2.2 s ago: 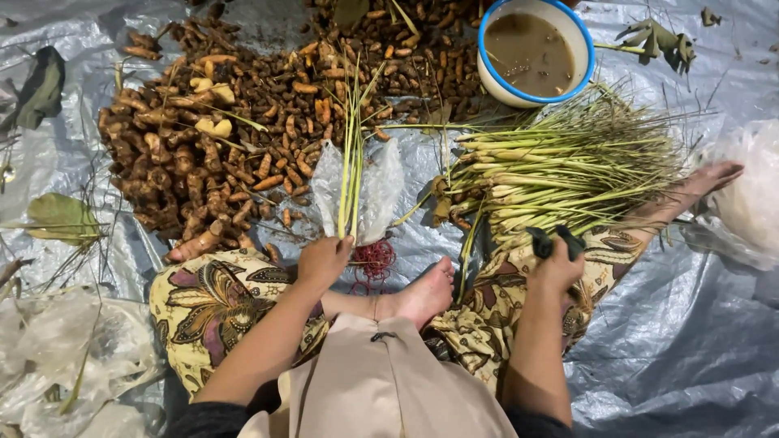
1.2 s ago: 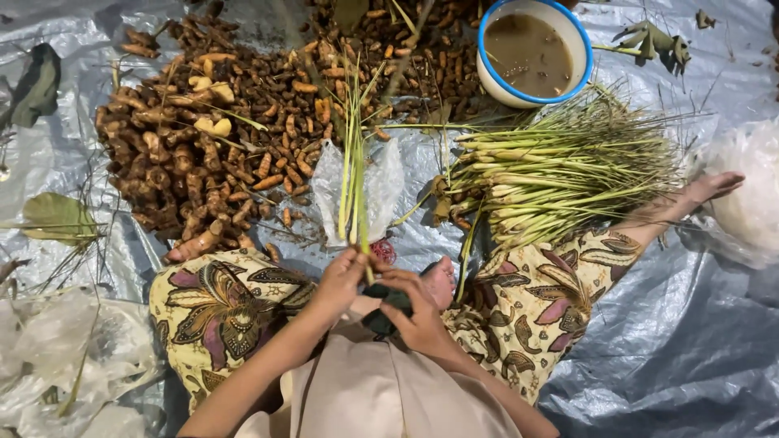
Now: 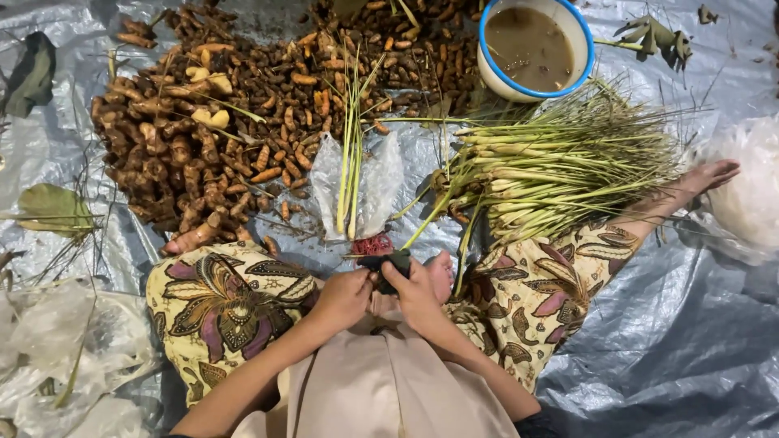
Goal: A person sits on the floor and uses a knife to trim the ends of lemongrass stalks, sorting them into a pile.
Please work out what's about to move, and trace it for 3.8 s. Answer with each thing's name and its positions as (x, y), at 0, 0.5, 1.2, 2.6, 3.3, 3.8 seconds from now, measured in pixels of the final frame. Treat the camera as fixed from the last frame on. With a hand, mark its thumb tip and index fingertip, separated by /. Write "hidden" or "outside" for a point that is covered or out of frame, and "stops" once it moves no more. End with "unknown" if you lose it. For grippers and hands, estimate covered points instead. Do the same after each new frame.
dark green cloth: (389, 266) (449, 239) (390, 261) (427, 244) (497, 207) (430, 266)
lemongrass stalk: (428, 220) (430, 246) (429, 221) (385, 235) (359, 183) (356, 183)
left hand: (372, 279)/(370, 289) (377, 282)/(378, 304) (379, 267)/(381, 286) (334, 280)/(346, 298) (339, 222)/(327, 210) (378, 239)/(388, 244)
right hand: (381, 262)/(381, 261) (446, 224)/(446, 233) (393, 250)/(396, 254) (429, 231)/(432, 230) (490, 216)/(501, 194) (419, 268)/(422, 246)

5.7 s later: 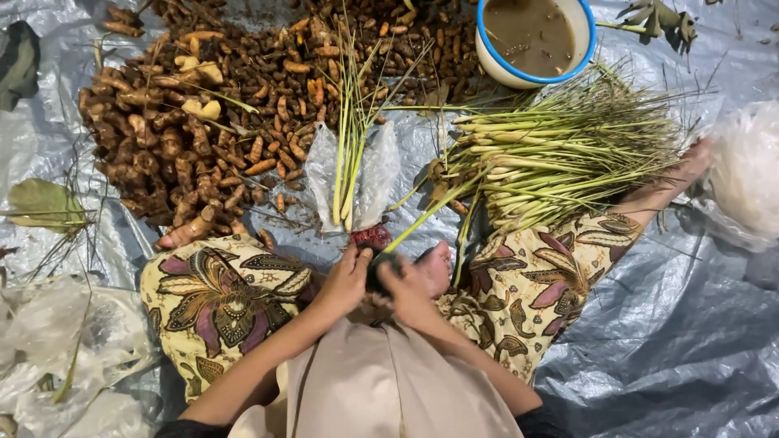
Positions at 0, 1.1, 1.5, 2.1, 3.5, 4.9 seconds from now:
dark green cloth: (382, 271) (384, 269) (436, 239) (392, 264) (457, 236) (526, 199)
lemongrass stalk: (428, 214) (419, 210) (440, 231) (430, 217) (430, 247) (344, 168)
left hand: (366, 254)/(370, 261) (368, 265)/(369, 260) (382, 282)/(386, 268) (370, 263)/(375, 278) (364, 280)/(358, 308) (328, 216)/(323, 203)
right hand: (378, 284)/(387, 258) (374, 268)/(383, 256) (428, 228)/(435, 231) (387, 252)/(392, 248) (449, 225)/(470, 220) (512, 193)/(535, 181)

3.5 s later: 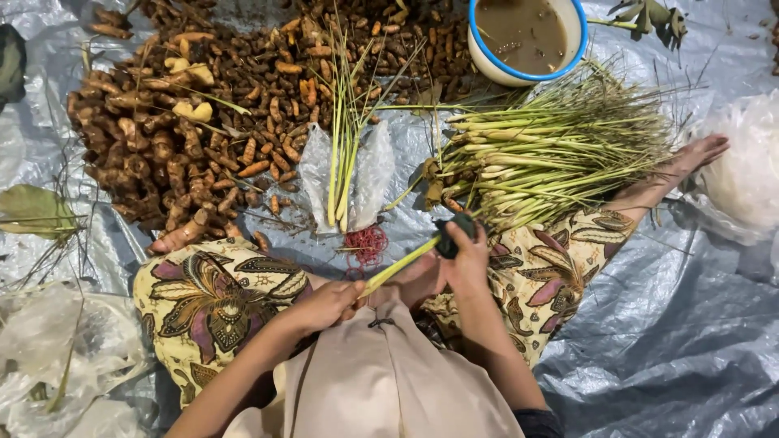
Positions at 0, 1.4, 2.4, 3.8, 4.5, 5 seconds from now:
dark green cloth: (454, 234) (522, 195) (405, 241) (383, 259) (444, 231) (412, 250)
lemongrass stalk: (427, 246) (339, 168) hidden hidden hidden hidden
lemongrass stalk: hidden hidden (380, 195) (422, 211) (426, 230) (422, 231)
left hand: (362, 280)/(356, 308) (324, 216)/(318, 203) (353, 252)/(362, 272) (362, 267)/(357, 281) (366, 277)/(371, 294) (373, 275)/(367, 299)
right hand: (445, 223)/(467, 218) (508, 190)/(530, 178) (402, 230)/(398, 224) (365, 254)/(377, 249) (450, 212)/(436, 212) (410, 244)/(407, 236)

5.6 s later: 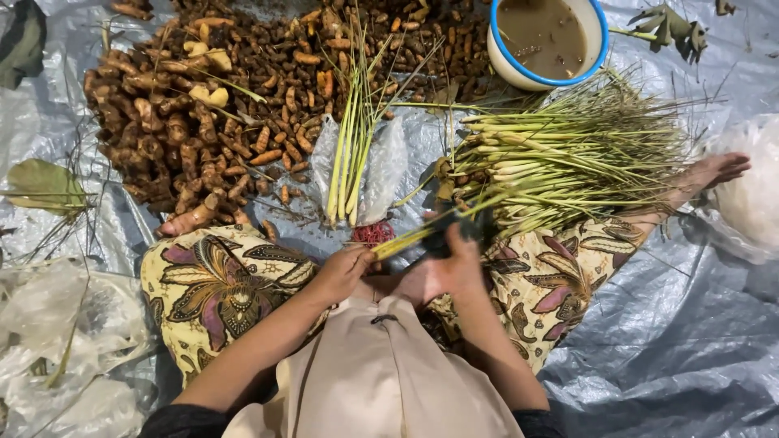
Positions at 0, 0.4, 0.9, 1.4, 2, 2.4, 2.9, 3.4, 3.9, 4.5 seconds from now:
dark green cloth: (452, 232) (409, 243) (465, 223) (404, 247) (475, 224) (393, 249) (461, 226) (394, 251) (483, 223) (405, 247)
lemongrass stalk: (438, 225) (444, 217) (440, 226) (442, 215) (437, 227) (430, 212) (442, 231) (422, 207) (449, 240) (438, 211)
left hand: (373, 254)/(372, 270) (377, 252)/(372, 272) (381, 262)/(377, 278) (379, 252)/(377, 274) (374, 260)/(378, 250) (373, 258)/(368, 272) (379, 264)/(377, 287) (372, 258)/(362, 271) (383, 270)/(379, 288) (378, 255)/(376, 265)
right hand: (436, 213)/(434, 214) (412, 229)/(407, 228) (488, 200)/(470, 207) (392, 233)/(406, 236) (485, 212)/(477, 214) (378, 243)/(387, 242) (463, 209)/(461, 214) (379, 244)/(387, 246) (489, 204)/(489, 210) (392, 233)/(395, 229)

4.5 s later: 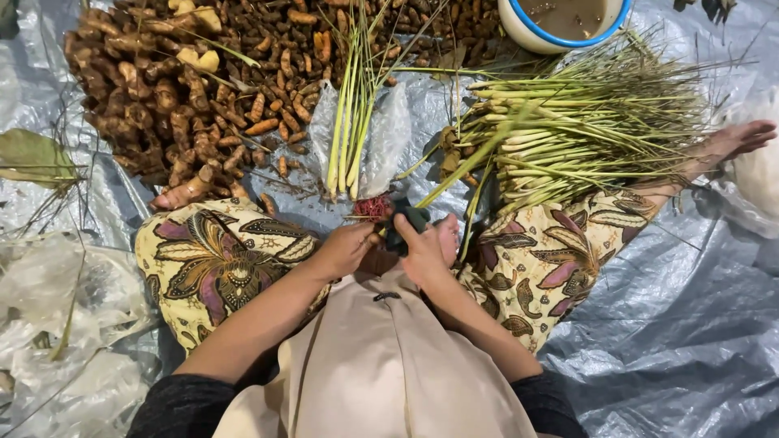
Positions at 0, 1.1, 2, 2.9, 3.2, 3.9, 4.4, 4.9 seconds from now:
dark green cloth: (407, 225) (400, 224) (414, 215) (478, 196) (392, 235) (409, 208) (481, 194) (386, 241)
lemongrass stalk: (442, 187) (441, 195) (444, 204) (440, 209) (430, 199) (428, 175) (433, 224) (428, 198)
left hand: (378, 234)/(376, 243) (375, 229)/(373, 250) (368, 231)/(374, 223) (381, 246)/(380, 241) (367, 244)/(366, 258) (371, 234)/(366, 248) (373, 253)/(363, 294) (365, 229)/(369, 284)
right hand: (393, 210)/(396, 207) (386, 218)/(393, 216) (414, 212)/(417, 211) (483, 188)/(479, 187) (379, 224)/(382, 234) (399, 193)/(401, 202) (478, 171)/(476, 177) (379, 236)/(415, 225)

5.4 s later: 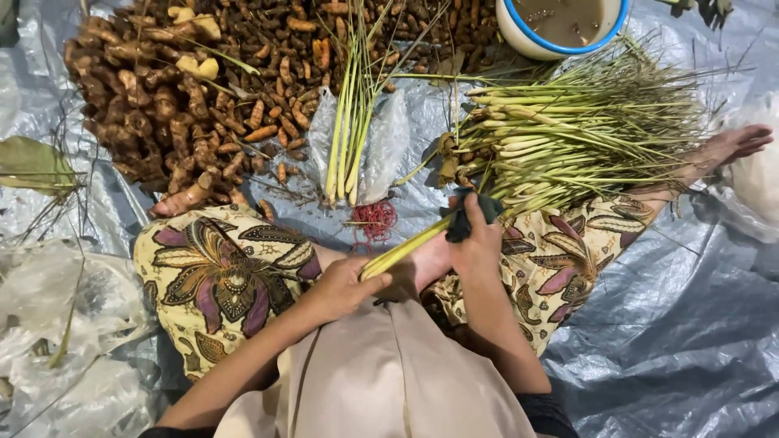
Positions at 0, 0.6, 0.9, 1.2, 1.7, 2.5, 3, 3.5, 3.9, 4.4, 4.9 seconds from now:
dark green cloth: (471, 213) (397, 245) (451, 218) (477, 211) (387, 254) (403, 239) (482, 212) (397, 248) (483, 214) (382, 257) (468, 217)
lemongrass stalk: (428, 234) (431, 198) (432, 228) (433, 235) (430, 214) (424, 192) (431, 242) (433, 211) (425, 235) (430, 219) (426, 240)
left hand: (393, 278)/(368, 283) (379, 247)/(370, 267) (377, 255)/(370, 282) (383, 268)/(375, 275) (361, 238)/(363, 275) (379, 250)/(376, 259) (384, 291)/(390, 280) (378, 258)/(371, 265) (376, 257)/(366, 266) (357, 245)/(369, 248) (389, 284)/(383, 270)
right hand: (470, 194)/(470, 197) (386, 230)/(387, 241) (436, 201)/(439, 203) (480, 193)/(478, 197) (375, 241)/(381, 255) (383, 235)/(405, 228) (482, 193)/(476, 197) (375, 246)/(388, 240) (490, 196)/(483, 198) (359, 260)/(375, 237) (473, 197)/(471, 205)

